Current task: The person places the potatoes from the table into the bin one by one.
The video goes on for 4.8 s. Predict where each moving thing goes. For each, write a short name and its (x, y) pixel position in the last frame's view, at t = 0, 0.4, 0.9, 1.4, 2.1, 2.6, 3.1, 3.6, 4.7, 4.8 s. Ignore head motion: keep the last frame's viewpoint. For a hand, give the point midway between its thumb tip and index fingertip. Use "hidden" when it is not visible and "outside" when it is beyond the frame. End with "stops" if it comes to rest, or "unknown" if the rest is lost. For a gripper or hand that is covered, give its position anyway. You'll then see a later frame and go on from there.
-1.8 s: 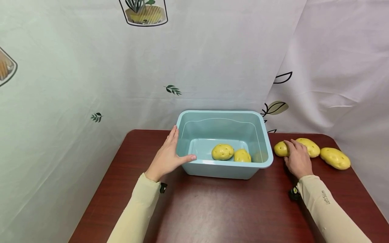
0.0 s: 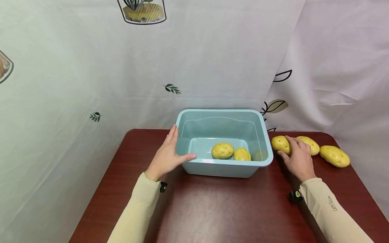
yellow potato: (281, 144) (282, 144) (283, 145) (285, 144) (287, 142) (287, 141) (288, 139) (284, 137) (272, 136) (271, 136)
right hand: (283, 145) (283, 145) (285, 145) (287, 144) (288, 142) (288, 140) (289, 140) (285, 138) (273, 137) (271, 137)

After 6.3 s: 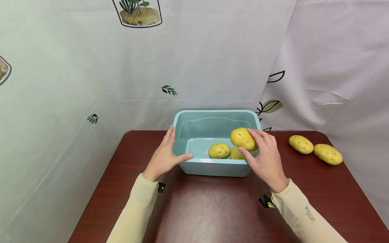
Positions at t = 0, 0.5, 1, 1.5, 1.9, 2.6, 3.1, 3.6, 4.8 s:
yellow potato: (244, 139) (238, 140) (235, 143) (192, 144) stops
right hand: (243, 140) (236, 142) (234, 144) (236, 144) (244, 142) (259, 139) (264, 139) (271, 138) (288, 139)

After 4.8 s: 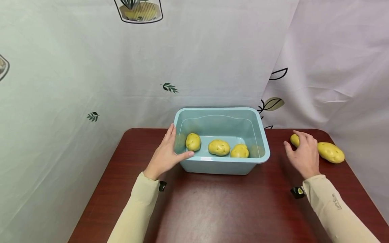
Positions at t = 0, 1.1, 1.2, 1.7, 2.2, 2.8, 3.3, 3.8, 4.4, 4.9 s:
right hand: (290, 137) (298, 138) (298, 138) (303, 141) (302, 139) (302, 139) (302, 139) (302, 139) (297, 137) (295, 136)

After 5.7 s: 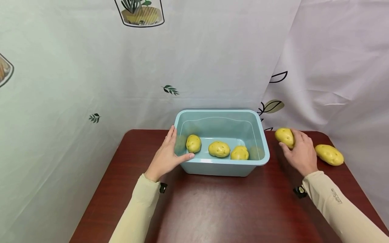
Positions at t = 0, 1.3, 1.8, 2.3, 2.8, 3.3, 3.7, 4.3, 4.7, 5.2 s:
yellow potato: (286, 138) (282, 135) (272, 130) (263, 129) (261, 130) (259, 129) (256, 129) (252, 128) (249, 130) (246, 131)
right hand: (287, 136) (282, 130) (271, 126) (264, 126) (260, 127) (258, 127) (255, 127) (250, 127) (246, 129) (243, 130)

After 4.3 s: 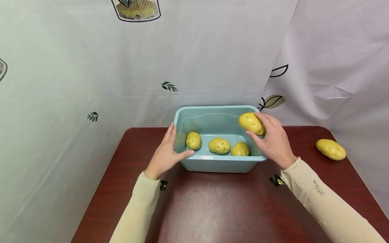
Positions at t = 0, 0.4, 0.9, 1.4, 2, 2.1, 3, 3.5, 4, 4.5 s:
yellow potato: (252, 124) (248, 125) (246, 127) (236, 139) stops
right hand: (250, 124) (246, 125) (243, 127) (245, 127) (258, 123) (261, 123) (280, 127) (291, 129) (302, 132) (312, 136)

